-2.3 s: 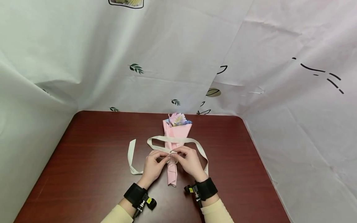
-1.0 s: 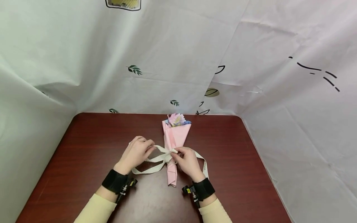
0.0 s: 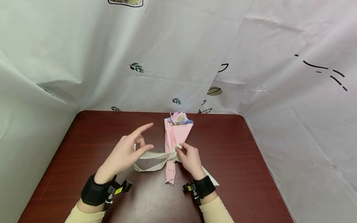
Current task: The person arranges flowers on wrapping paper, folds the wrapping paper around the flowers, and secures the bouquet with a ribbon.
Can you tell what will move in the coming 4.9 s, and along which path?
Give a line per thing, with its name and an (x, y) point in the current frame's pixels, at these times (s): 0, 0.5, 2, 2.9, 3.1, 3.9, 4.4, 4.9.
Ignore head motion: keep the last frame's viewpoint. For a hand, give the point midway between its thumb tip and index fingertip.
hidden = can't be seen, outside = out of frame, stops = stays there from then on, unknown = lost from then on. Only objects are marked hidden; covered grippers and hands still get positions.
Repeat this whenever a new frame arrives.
left hand: (153, 138) (158, 147) (152, 155) (138, 151) (160, 178) (173, 149) stops
right hand: (176, 150) (177, 150) (170, 154) (178, 148) (176, 145) (174, 146) (168, 193) (166, 187)

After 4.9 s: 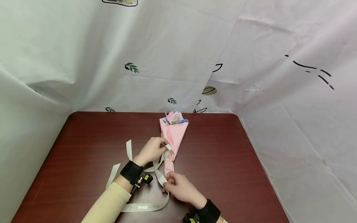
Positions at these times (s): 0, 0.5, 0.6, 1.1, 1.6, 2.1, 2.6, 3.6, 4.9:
right hand: (164, 187) (177, 178) (180, 178) (193, 170) (219, 153) (222, 143) (178, 165) (170, 157) (175, 154)

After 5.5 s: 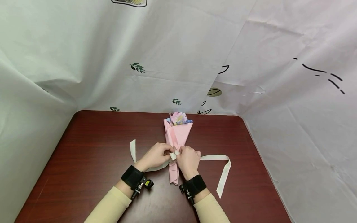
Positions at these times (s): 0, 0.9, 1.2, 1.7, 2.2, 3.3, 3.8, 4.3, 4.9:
left hand: (173, 157) (173, 156) (172, 156) (174, 156) (170, 146) (170, 151) stops
right hand: (178, 154) (179, 157) (177, 157) (174, 157) (179, 155) (181, 152) (187, 154) (186, 152) (192, 147)

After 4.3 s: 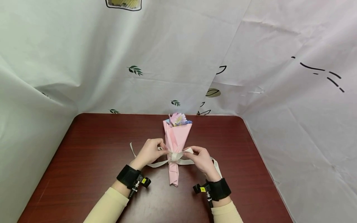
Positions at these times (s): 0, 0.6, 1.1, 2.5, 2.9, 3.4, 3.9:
left hand: (166, 153) (167, 151) (163, 153) (147, 159) (143, 160) (140, 160) (141, 150)
right hand: (184, 153) (190, 148) (193, 150) (201, 151) (202, 154) (203, 156) (202, 147)

